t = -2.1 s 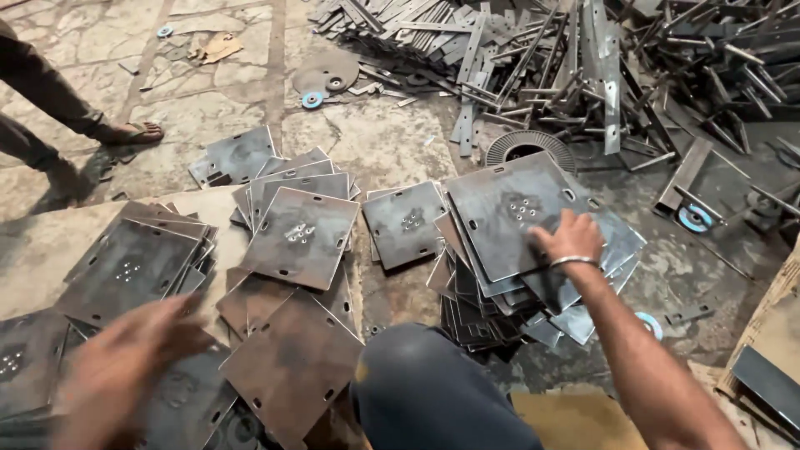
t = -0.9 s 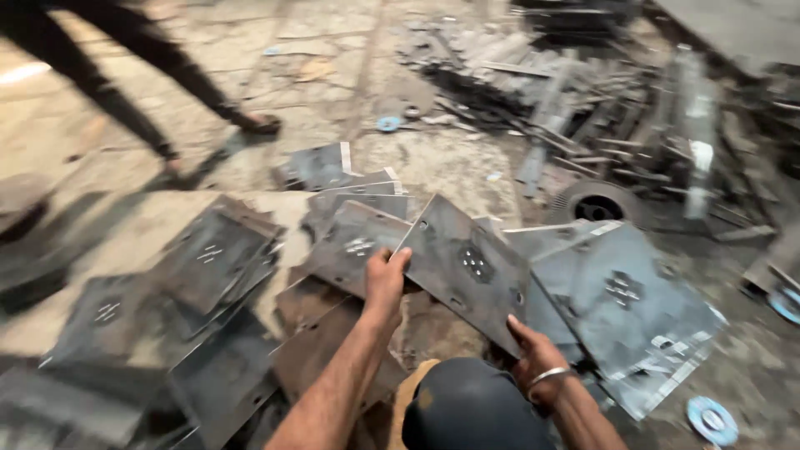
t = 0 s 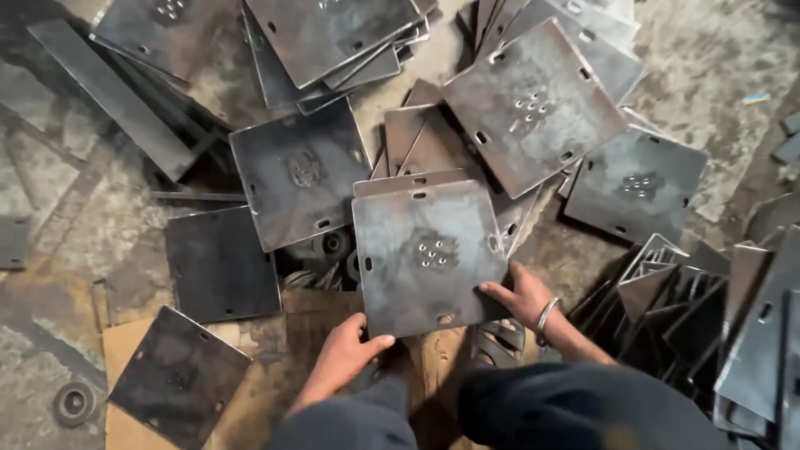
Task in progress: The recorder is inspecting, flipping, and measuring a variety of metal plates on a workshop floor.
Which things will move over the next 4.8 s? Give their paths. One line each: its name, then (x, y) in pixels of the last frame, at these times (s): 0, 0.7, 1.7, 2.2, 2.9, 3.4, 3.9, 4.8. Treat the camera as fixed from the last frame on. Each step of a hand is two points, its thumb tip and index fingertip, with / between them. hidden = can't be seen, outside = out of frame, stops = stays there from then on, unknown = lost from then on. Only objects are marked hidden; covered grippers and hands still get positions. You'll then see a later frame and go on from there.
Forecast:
blue-grey square steel plate with slots and five holes: (431, 256) (433, 248) (428, 239) (426, 239) (428, 240) (423, 247) stops
left hand: (389, 337)/(376, 329) (388, 332)/(358, 324) (375, 325)/(354, 317) (374, 323)/(353, 313) (375, 325)/(353, 321) (374, 327)/(352, 327) (369, 335)/(351, 326) (359, 254)/(349, 264)
right hand: (483, 287)/(502, 277) (480, 285)/(511, 271) (482, 312)/(501, 279) (483, 312)/(502, 283) (486, 313)/(504, 286) (484, 320)/(502, 302) (481, 322)/(497, 300) (482, 248)/(492, 248)

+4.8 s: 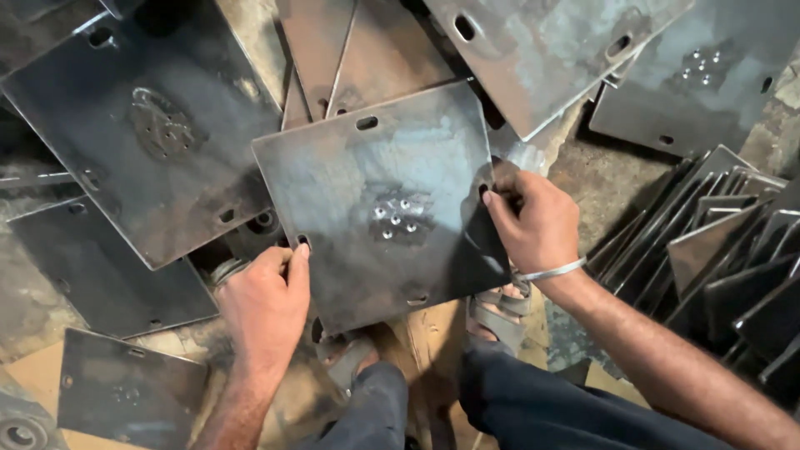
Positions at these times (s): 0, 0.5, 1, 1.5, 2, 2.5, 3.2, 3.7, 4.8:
blue-grey square steel plate with slots and five holes: (394, 215) (398, 217) (399, 213) (400, 207) (379, 262) (391, 227) (397, 206) (399, 203) (404, 198)
left hand: (304, 247)/(294, 261) (307, 245)/(291, 263) (305, 244)/(292, 252) (307, 240)/(290, 259) (322, 319)/(323, 334) (412, 333)/(442, 332) (363, 335)/(318, 299) (349, 328)/(314, 294) (348, 326)/(321, 322)
right hand: (488, 197)/(504, 193) (503, 199)/(505, 187) (503, 192)/(499, 185) (503, 191)/(512, 180) (435, 221)/(438, 166) (351, 189)/(312, 136) (489, 276)/(515, 240) (489, 285)/(513, 249) (500, 278)/(517, 248)

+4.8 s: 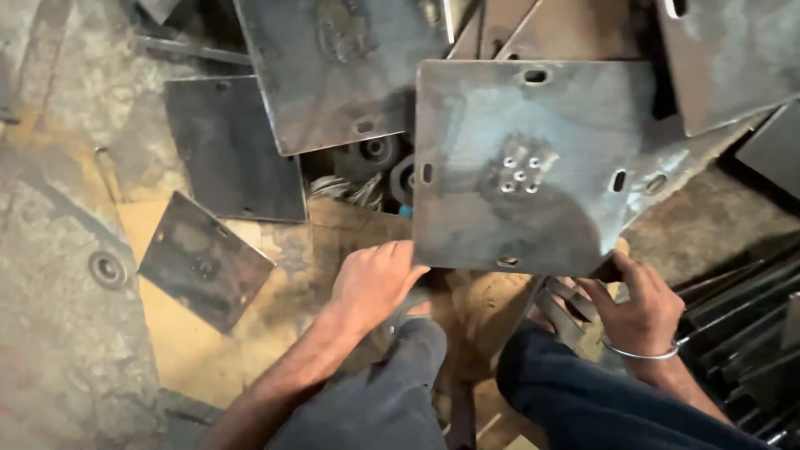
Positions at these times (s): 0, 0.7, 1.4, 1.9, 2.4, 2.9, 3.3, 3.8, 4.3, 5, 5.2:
blue-grey square steel plate with slots and five holes: (520, 172) (525, 170) (516, 181) (518, 177) (497, 173) (504, 174) (511, 172) (506, 170) (501, 178) stops
left hand: (426, 272)/(403, 259) (428, 271)/(408, 251) (430, 276)/(410, 266) (433, 277)/(412, 263) (470, 271)/(489, 242) (475, 270)/(493, 243) (488, 273)/(494, 260) (490, 278)/(497, 261) (482, 289)/(496, 262) (430, 283)/(413, 243) (424, 283)/(415, 242)
right hand: (581, 280)/(612, 256) (584, 279)/(615, 256) (589, 287)/(616, 260) (590, 286)/(620, 257) (503, 79)/(504, 54) (518, 80)/(520, 73) (523, 69)/(533, 65) (513, 69)/(524, 56) (510, 81)/(519, 70) (563, 116)/(574, 105) (521, 234)/(529, 226)

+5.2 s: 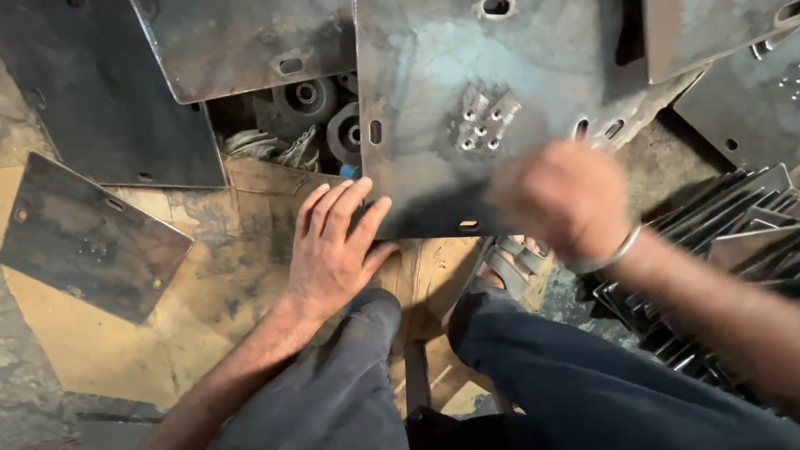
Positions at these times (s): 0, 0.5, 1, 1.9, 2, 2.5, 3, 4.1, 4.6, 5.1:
blue-grey square steel plate with slots and five holes: (479, 127) (478, 132) (488, 134) (479, 145) (481, 146) (471, 152) (470, 152) (485, 147) (469, 138) (488, 104)
left hand: (393, 246)/(383, 200) (391, 178)/(370, 125) (514, 10)/outside (487, 5)/outside (487, 6)/outside (406, 41)/outside (372, 145)/(352, 165) (369, 211)/(367, 216) (376, 221)/(372, 230) (399, 238)/(386, 201)
right hand: (501, 187)/(511, 178) (477, 247)/(471, 227) (476, 252)/(467, 232) (469, 262)/(471, 238) (483, 256)/(494, 236) (561, 206)/(584, 182) (545, 237)/(536, 238) (550, 234)/(551, 234) (562, 196)/(589, 194) (556, 220)/(585, 187)

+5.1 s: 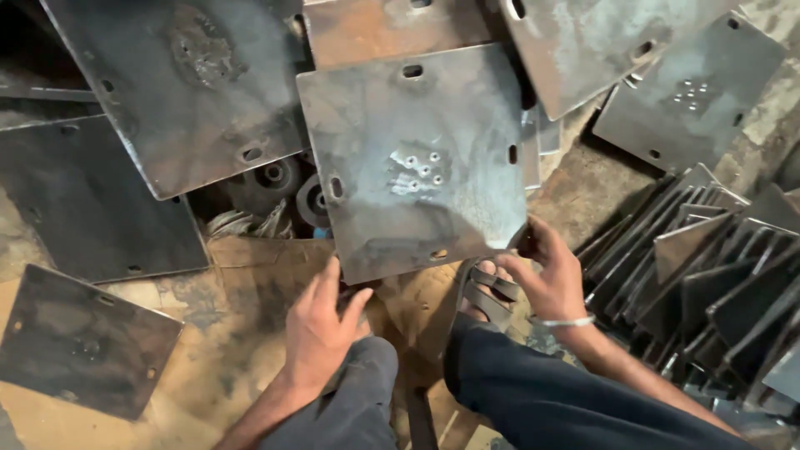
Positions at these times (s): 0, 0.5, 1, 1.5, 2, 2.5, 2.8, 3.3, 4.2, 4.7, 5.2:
blue-grey square steel plate with slots and five holes: (422, 169) (434, 179) (431, 180) (424, 180) (415, 184) (410, 187) (406, 188) (400, 193) (432, 177) (418, 204) (416, 223)
left hand: (368, 296)/(350, 265) (362, 302)/(337, 276) (363, 304)/(339, 280) (365, 298)/(343, 277) (367, 301)/(340, 275) (362, 301)/(338, 279) (359, 302)/(336, 279) (357, 305)/(334, 285) (365, 300)/(343, 289) (353, 297)/(331, 274) (326, 249)/(317, 248)
right hand: (507, 253)/(526, 220) (511, 259)/(528, 230) (514, 259)/(532, 233) (511, 258)/(529, 233) (507, 259)/(525, 226) (508, 262)/(524, 229) (505, 265)/(521, 228) (504, 265)/(514, 230) (516, 259)/(534, 234) (529, 258)/(546, 226) (519, 205)/(523, 194)

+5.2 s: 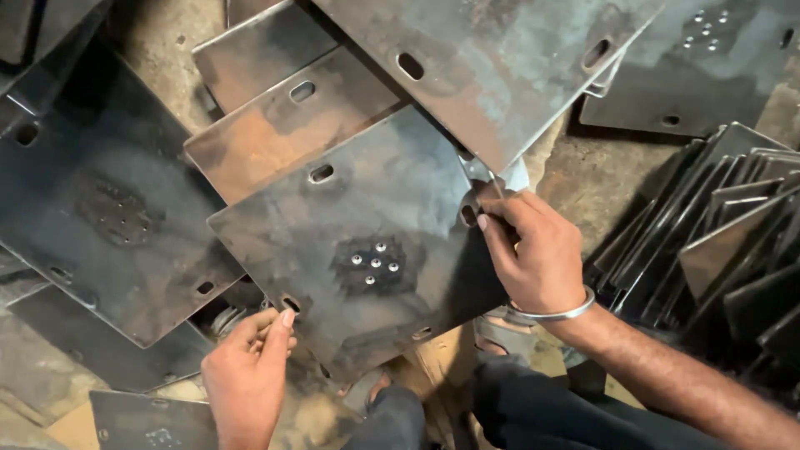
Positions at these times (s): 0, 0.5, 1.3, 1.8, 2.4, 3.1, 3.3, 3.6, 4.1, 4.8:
blue-grey square steel plate with slots and five holes: (375, 260) (368, 273) (371, 264) (362, 277) stops
left hand: (286, 317)/(281, 311) (282, 317)/(269, 342) (282, 311)/(268, 336) (261, 309)/(225, 280) (294, 312)/(230, 276) (298, 315)/(248, 285) stops
right hand: (482, 223)/(484, 208) (459, 231)/(479, 216) (464, 222)/(485, 207) (421, 246)/(422, 207) (362, 284)/(325, 205) stops

